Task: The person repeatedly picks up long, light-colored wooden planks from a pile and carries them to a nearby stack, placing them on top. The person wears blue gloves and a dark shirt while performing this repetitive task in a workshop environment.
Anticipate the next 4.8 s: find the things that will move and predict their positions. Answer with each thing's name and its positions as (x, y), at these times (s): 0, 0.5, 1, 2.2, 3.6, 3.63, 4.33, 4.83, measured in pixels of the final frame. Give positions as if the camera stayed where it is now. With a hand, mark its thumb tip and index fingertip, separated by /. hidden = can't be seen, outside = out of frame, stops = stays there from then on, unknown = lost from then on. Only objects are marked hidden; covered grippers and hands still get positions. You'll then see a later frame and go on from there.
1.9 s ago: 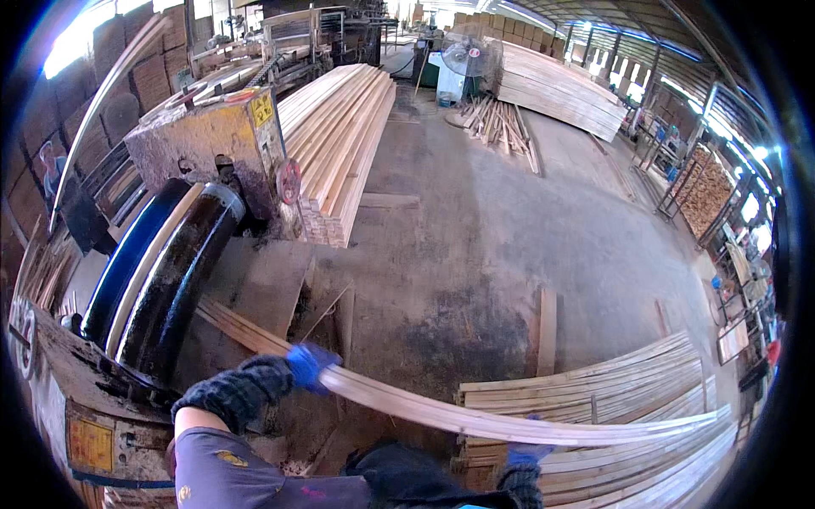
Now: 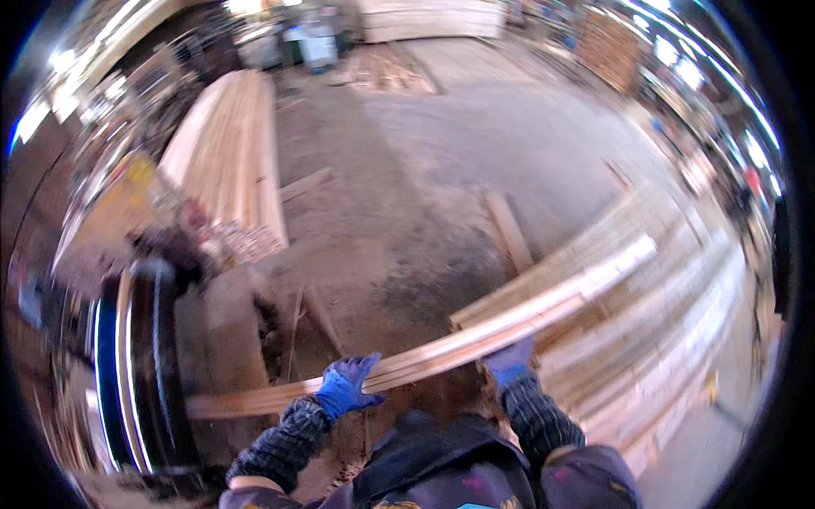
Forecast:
bundle of long pale wooden planks: (433, 356) (519, 326) (518, 311) hidden hidden hidden hidden hidden
bundle of long pale wooden planks: hidden hidden hidden (656, 442) (498, 478) (494, 476) (395, 391) (428, 374)
left hand: (385, 396)/(379, 353) (472, 365)/(480, 318) (523, 330)/(524, 295) (601, 481)/(595, 472) (395, 491)/(390, 453) (389, 487)/(383, 449) (308, 404)/(296, 367) (406, 394)/(400, 358)
right hand: (514, 333)/(511, 317) (550, 387)/(533, 381) (591, 493)/(583, 487) (604, 479)/(597, 477) (664, 407)/(652, 398) (664, 403)/(653, 394) (629, 312)/(634, 293) (525, 348)/(502, 333)

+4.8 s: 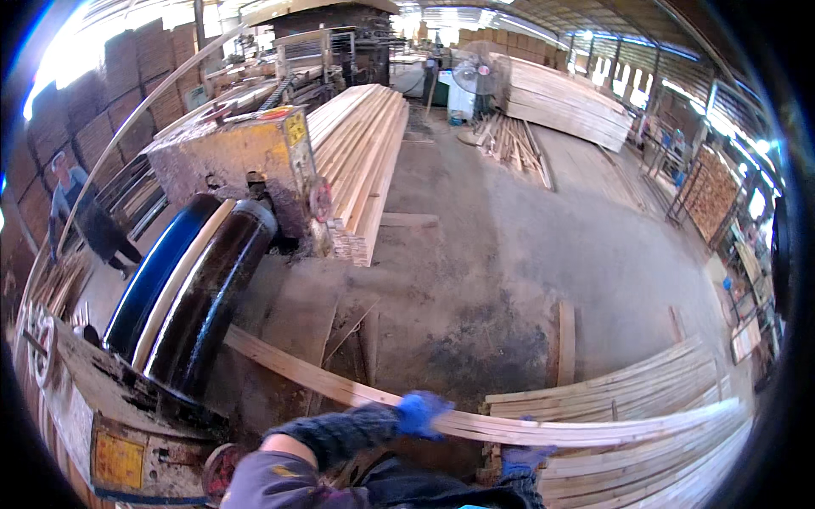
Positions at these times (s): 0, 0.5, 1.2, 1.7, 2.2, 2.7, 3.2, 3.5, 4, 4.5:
bundle of long pale wooden planks: (471, 426) (492, 428) (537, 418) (562, 426) (559, 419) (564, 428) (564, 428) (564, 428) hidden hidden
left hand: (440, 437)/(450, 404) (416, 434)/(429, 402) (459, 433)/(473, 399) (389, 429)/(410, 392) (495, 421)/(518, 388) (558, 503)/(577, 483) outside outside outside outside
right hand: (550, 440)/(536, 421) (603, 452)/(589, 432) (538, 435)/(520, 419) (563, 416)/(554, 415) (529, 477)/(536, 465) outside outside outside outside outside

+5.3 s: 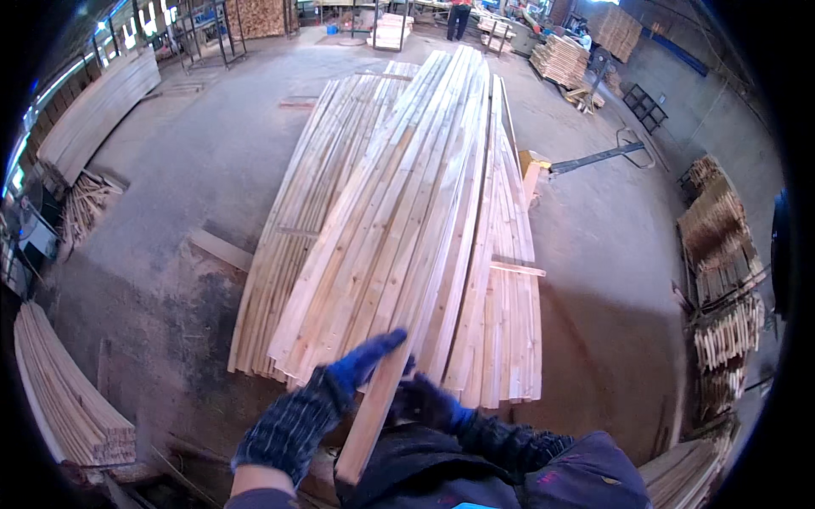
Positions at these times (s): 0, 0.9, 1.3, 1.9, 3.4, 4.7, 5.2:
bundle of long pale wooden planks: (427, 261) (273, 443) (181, 464) (174, 470) (159, 423) (141, 404) (141, 404)
left hand: (402, 329)/(416, 341) (258, 508)/(221, 478) outside/(154, 485) outside (194, 467)/(175, 450) (321, 426)/(318, 409) (394, 386)/(398, 390)
right hand: (415, 376)/(398, 380) (383, 245)/(357, 250) (229, 288)/(217, 266) (221, 320)/(217, 319) (186, 415)/(190, 419) (409, 350)/(434, 342) (402, 349)/(422, 343)

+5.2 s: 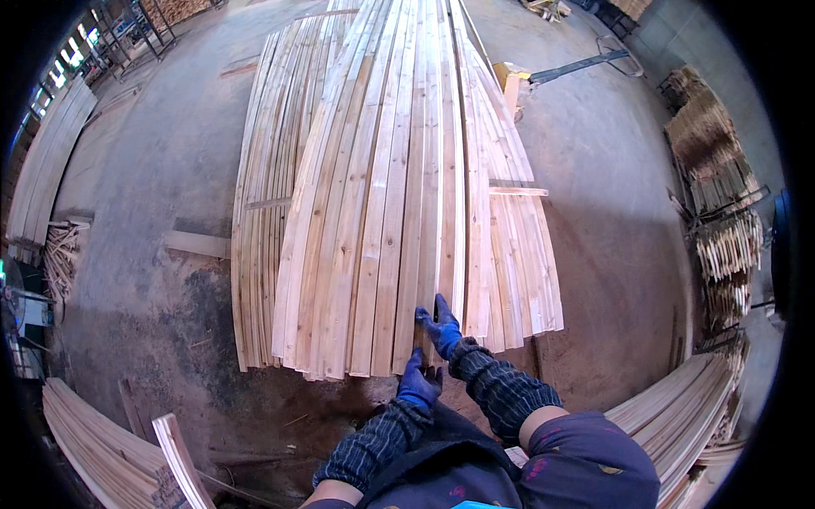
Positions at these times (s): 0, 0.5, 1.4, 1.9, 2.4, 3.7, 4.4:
bundle of long pale wooden planks: (450, 178) (437, 190) (398, 187) (338, 302) (279, 464) (221, 474) (203, 475)
left hand: (417, 352)/(423, 354) (419, 357)/(427, 358) (378, 348)/(395, 352) outside outside/(252, 493) (243, 486)/(214, 471) (233, 497)/(205, 481)
right hand: (419, 311)/(438, 296) (420, 311)/(430, 305) (421, 319)/(402, 312) (384, 174)/(361, 183) (331, 282)/(296, 291) (210, 406)/(209, 399) (209, 402)/(204, 408)

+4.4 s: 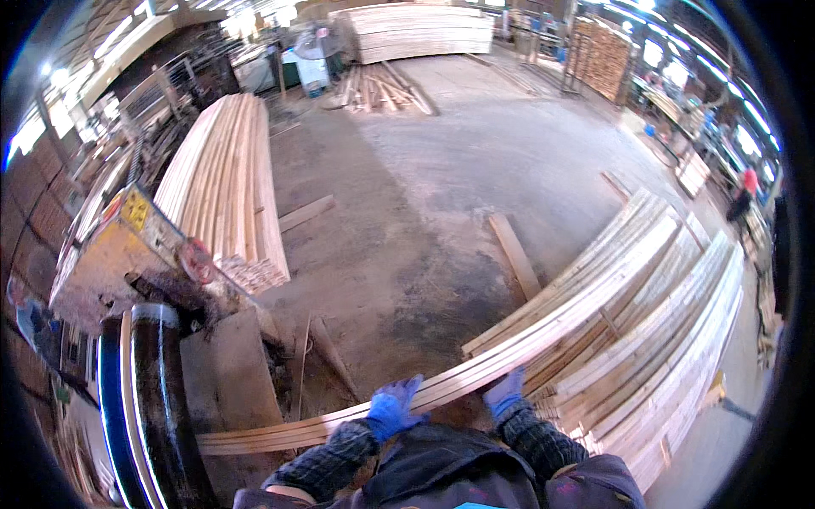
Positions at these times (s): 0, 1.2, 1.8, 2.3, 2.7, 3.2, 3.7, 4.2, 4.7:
bundle of long pale wooden planks: (452, 382) (518, 350) (544, 361) (544, 361) (544, 361) hidden hidden hidden hidden
bundle of long pale wooden planks: hidden hidden (679, 393) (678, 397) (677, 393) (690, 387) (661, 393) (626, 419) (624, 424)
short thin wooden spacer stick: hidden hidden hidden hidden hidden hidden hidden (640, 453) (647, 422)
left hand: (427, 416)/(415, 377) (463, 388)/(461, 350) (579, 444)/(581, 428) (580, 457)/(576, 462) (584, 464)/(582, 468) (678, 408)/(669, 416) (586, 469)/(565, 471) outside/(475, 473) outside/(453, 482)
right hand: (521, 360)/(493, 351) (512, 394)/(494, 391) (623, 437)/(628, 443) (612, 440)/(619, 445) (613, 444)/(614, 450) (660, 436)/(649, 432) (662, 406)/(648, 400) (671, 388)/(658, 379) (674, 390)/(660, 383)

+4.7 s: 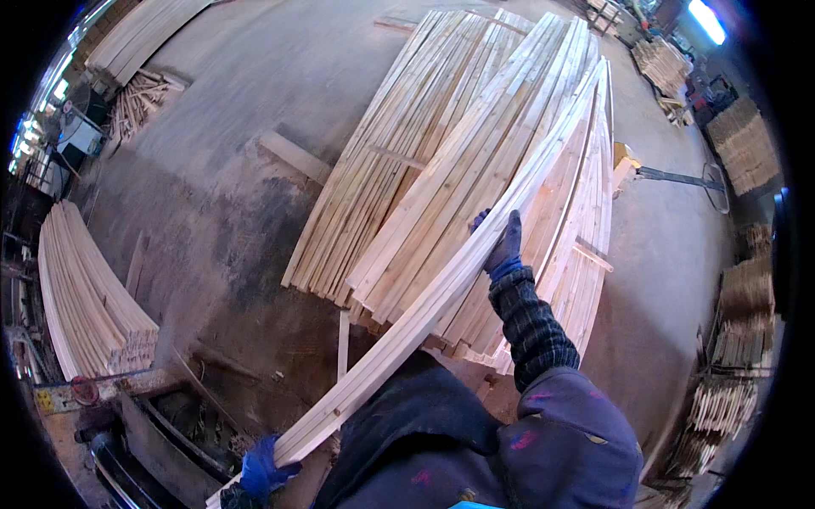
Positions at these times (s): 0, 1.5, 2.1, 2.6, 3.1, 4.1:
bundle of long pale wooden planks: (433, 303) (427, 232) (345, 314) (334, 349) (363, 295) (214, 379)
single long pale wooden plank: hidden (496, 178) (419, 270) hidden hidden hidden
left hand: (301, 468)/(282, 443) (334, 397)/(326, 385) (329, 358)/(336, 359) (325, 335)/(343, 342) (323, 380)/(309, 355) (195, 451)/(174, 432)
right hand: (517, 210)/(489, 211) (455, 225)/(477, 201) (397, 275)/(410, 264) (310, 365)/(335, 346) (424, 300)/(414, 296) (345, 138)/(325, 142)

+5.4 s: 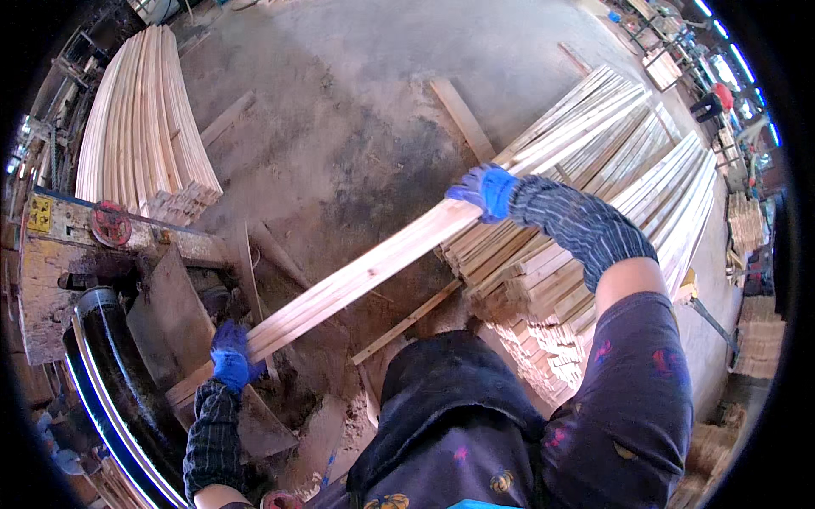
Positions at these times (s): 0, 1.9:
bundle of long pale wooden planks: (427, 232) (444, 187)
left hand: (263, 358)/(245, 326) (567, 340)/(562, 340)
right hand: (482, 219)/(449, 191) (589, 316)/(593, 322)

